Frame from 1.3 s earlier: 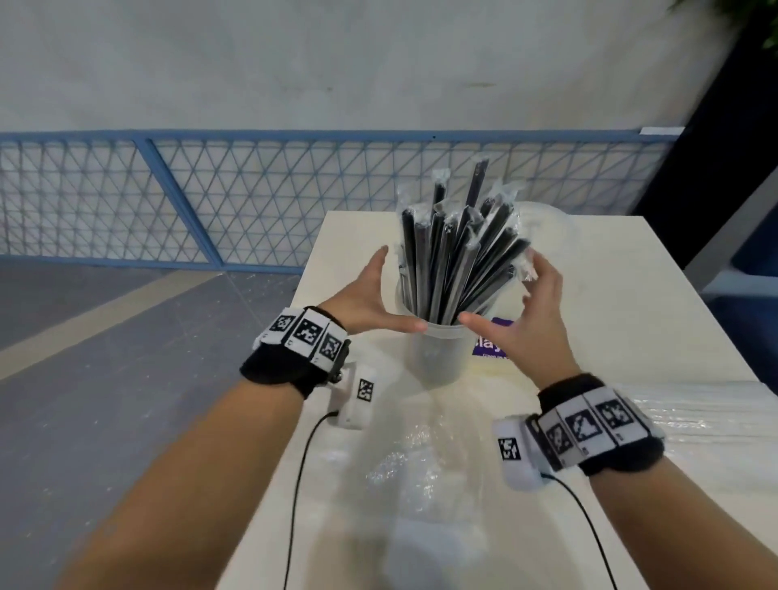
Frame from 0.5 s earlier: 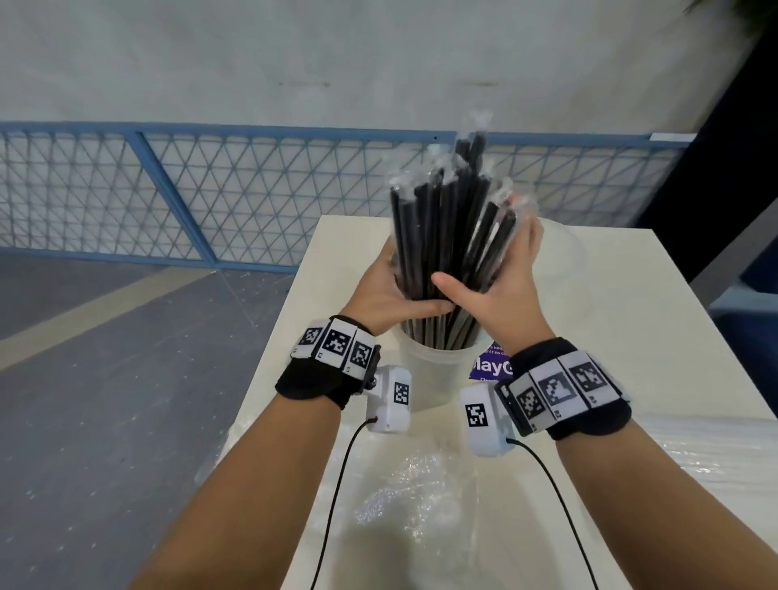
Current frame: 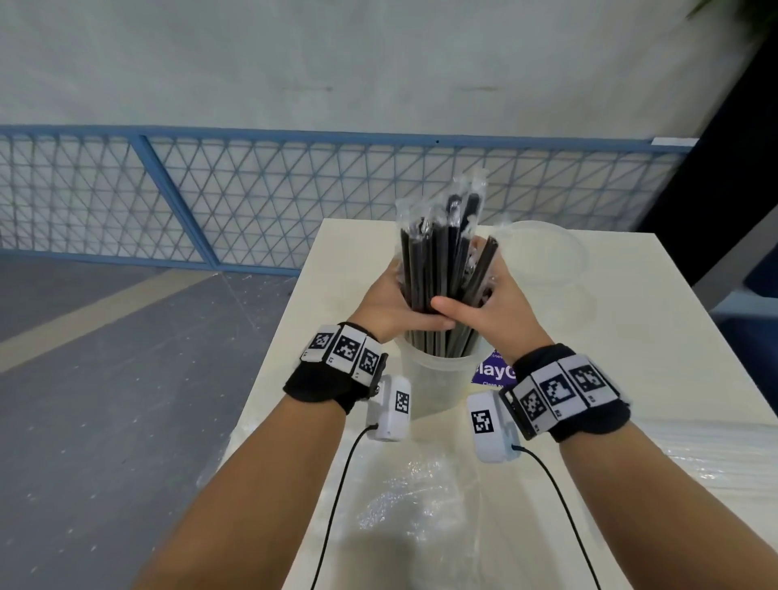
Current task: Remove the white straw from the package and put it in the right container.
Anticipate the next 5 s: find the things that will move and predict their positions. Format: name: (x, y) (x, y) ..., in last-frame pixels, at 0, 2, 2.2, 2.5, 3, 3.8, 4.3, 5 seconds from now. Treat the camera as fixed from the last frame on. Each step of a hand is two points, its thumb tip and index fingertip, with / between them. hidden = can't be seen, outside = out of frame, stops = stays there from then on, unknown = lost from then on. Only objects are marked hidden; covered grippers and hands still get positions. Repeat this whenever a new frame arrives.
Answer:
bundle of wrapped black straws: (444, 277) (449, 307) stops
clear plastic container: (543, 268) (543, 300) (548, 337) (555, 363) (574, 360) stops
plastic package of white straws: (708, 468) (708, 468) (708, 468) (708, 468) (708, 468) (719, 476) (739, 383) (417, 432)
right hand: (432, 298)/(460, 237) (569, 307)/(569, 303) (582, 342)/(580, 337) (591, 365)/(600, 360) (776, 453)/(776, 429) outside outside (431, 432)/(461, 375)

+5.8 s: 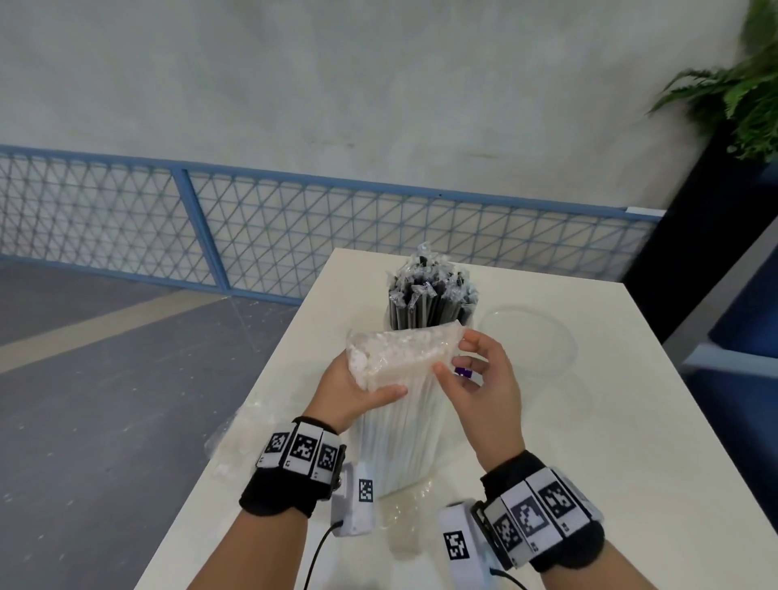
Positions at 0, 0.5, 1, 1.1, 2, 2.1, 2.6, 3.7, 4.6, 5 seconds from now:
plastic package of white straws: (401, 408) (411, 412) (408, 411) (409, 410) (412, 416) (412, 415) (412, 422) (413, 412) (409, 408) (402, 409)
left hand: (401, 393)/(387, 350) (411, 393)/(393, 350) (409, 391)/(385, 350) (407, 390)/(385, 350) (420, 401)/(400, 352) (420, 401)/(395, 350) (418, 420)/(400, 351) (412, 406)/(401, 374) (414, 383)/(405, 349) (409, 379)/(400, 351)
right hand: (436, 365)/(462, 333) (440, 360)/(453, 328) (461, 321)/(463, 306) (455, 326)/(474, 309) (419, 345)/(419, 346) (417, 350)/(412, 360) (401, 397)/(387, 342) (391, 343)/(383, 311) (396, 344)/(402, 314) (409, 285)/(423, 260)

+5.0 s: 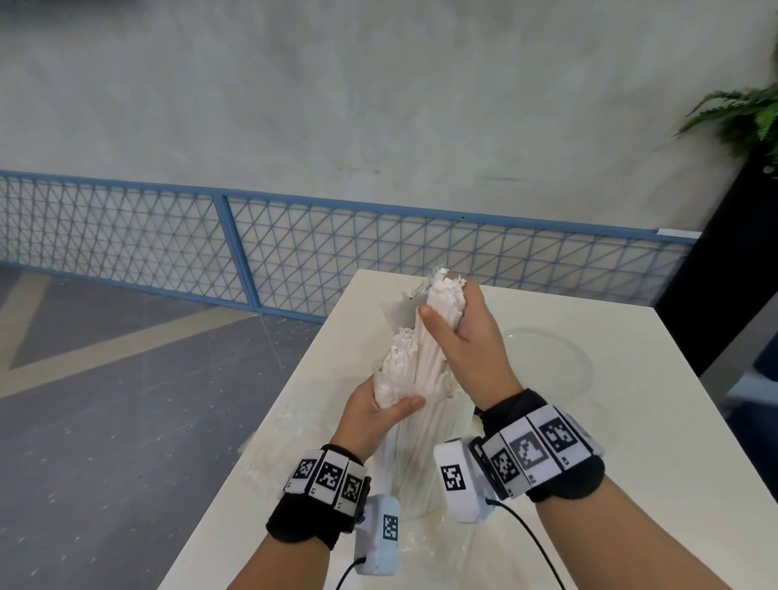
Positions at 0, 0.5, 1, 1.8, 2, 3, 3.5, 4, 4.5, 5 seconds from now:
plastic package of white straws: (413, 428) (417, 430) (415, 431) (419, 423) (418, 422) (423, 420) (427, 427) (433, 426) (437, 423) (442, 423)
bunch of white straws: (434, 341) (435, 342) (463, 316) (498, 300) (509, 292) (536, 275) (587, 295) (644, 274) (652, 264) (539, 355)
left hand: (421, 399)/(412, 371) (422, 399)/(413, 358) (425, 403)/(414, 371) (436, 396)/(426, 365) (436, 395)/(427, 368) (429, 388)/(422, 371) (420, 380)/(411, 365) (423, 381)/(419, 368) (432, 379)/(426, 367) (438, 383)/(433, 368)
right hand: (419, 307)/(433, 284) (407, 341)/(427, 314) (432, 291)/(442, 282) (459, 288)/(468, 283) (466, 282)/(474, 279) (465, 293)/(472, 285) (530, 285)/(535, 285) (567, 289)/(575, 290) (582, 280)/(593, 281) (532, 318)/(548, 311)

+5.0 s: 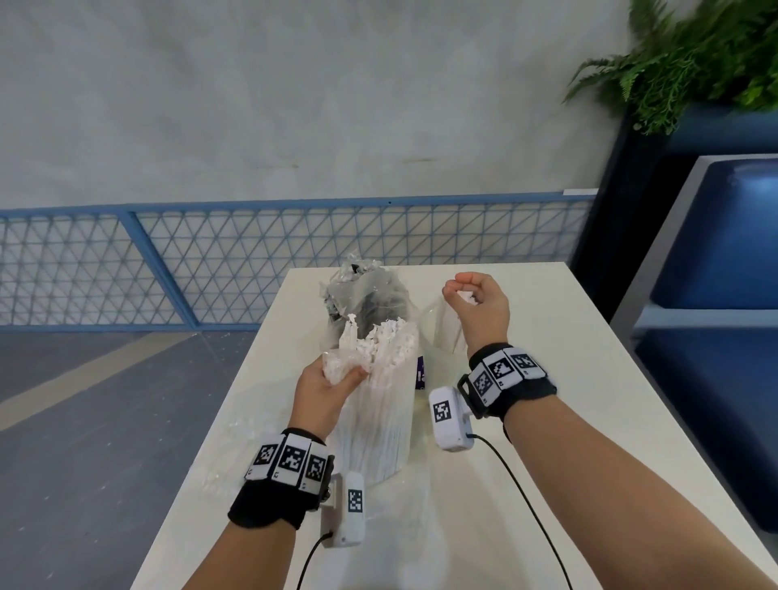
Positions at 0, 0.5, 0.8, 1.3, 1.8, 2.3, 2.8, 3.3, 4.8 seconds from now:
bunch of white straws: (452, 322) (476, 340) stops
left hand: (365, 367)/(359, 353) (363, 375)/(354, 355) (376, 399)/(353, 351) (381, 410)/(362, 362) (367, 398)/(348, 360) (360, 396)/(338, 357) (368, 407)/(351, 359) (377, 408)/(357, 351) (397, 387)/(363, 336)
right hand: (445, 289)/(457, 280) (382, 319)/(397, 299) (386, 358)/(382, 323) (387, 385)/(397, 361) (387, 385)/(389, 365) (389, 360)/(385, 362) (372, 384)/(380, 338) (369, 389)/(386, 361) (387, 334)/(392, 319)

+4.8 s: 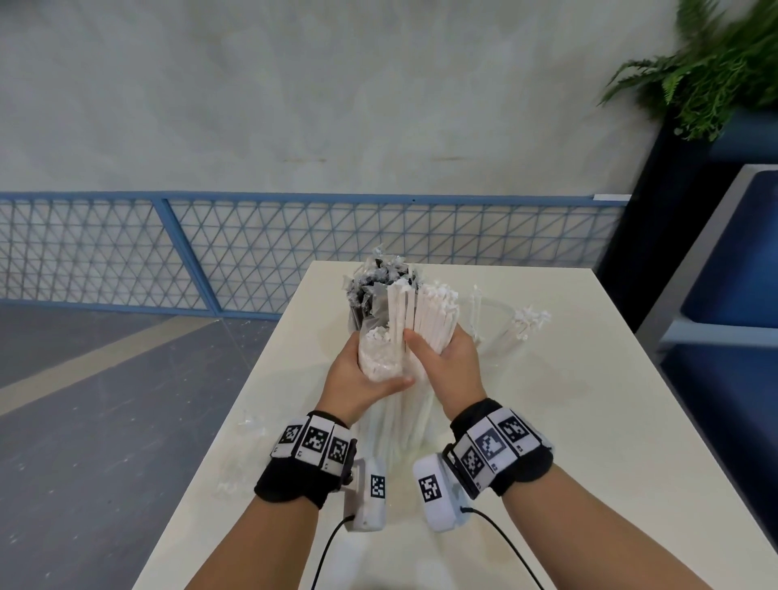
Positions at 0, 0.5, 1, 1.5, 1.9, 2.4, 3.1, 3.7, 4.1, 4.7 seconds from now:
bunch of white straws: (428, 341) (426, 328) (464, 302) (444, 303) (474, 285) (513, 281) (565, 243) (493, 317) (490, 325) (469, 327)
left hand: (415, 382)/(384, 330) (402, 372)/(377, 336) (401, 373)/(378, 336) (404, 373)/(382, 335) (396, 373)/(377, 344) (388, 369)/(369, 336) (396, 369)/(377, 336) stops
right hand: (408, 330)/(413, 315) (405, 319)/(414, 297) (460, 265)/(463, 267) (404, 323)/(411, 300) (439, 273)/(440, 271) (490, 259)/(495, 260) (527, 233)/(537, 235) (492, 283)/(498, 262) (474, 329)/(485, 303) (451, 291)/(466, 263)

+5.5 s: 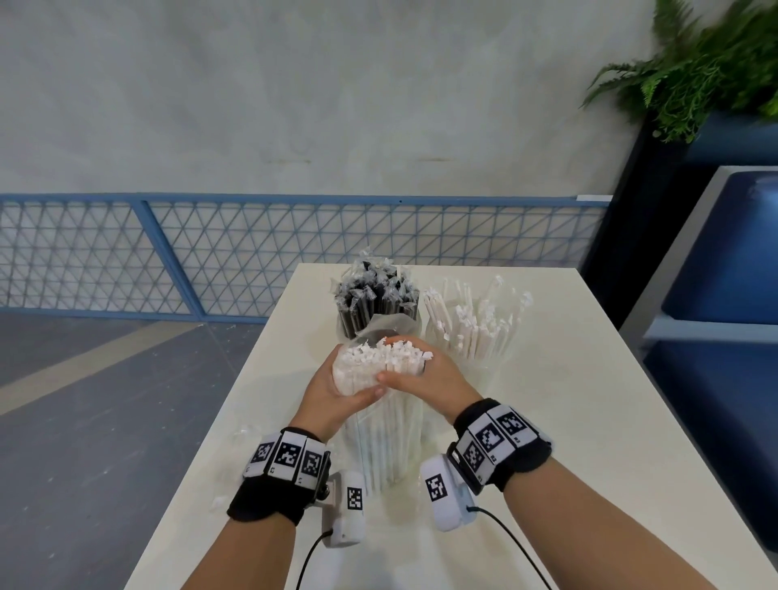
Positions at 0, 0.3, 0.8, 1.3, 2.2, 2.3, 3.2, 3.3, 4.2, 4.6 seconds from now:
bunch of white straws: hidden (410, 376) (429, 336) (448, 308) (528, 285) (547, 276) (479, 318) (470, 326) (470, 326) hidden
right hand: (377, 378)/(379, 348) (386, 359)/(387, 346) (422, 292)/(421, 294) (435, 276)/(448, 272) (519, 259)/(521, 258) (531, 248)/(536, 249) (467, 305)/(469, 280) (477, 288)/(499, 250) (482, 296)/(496, 280) (442, 312)/(429, 306)

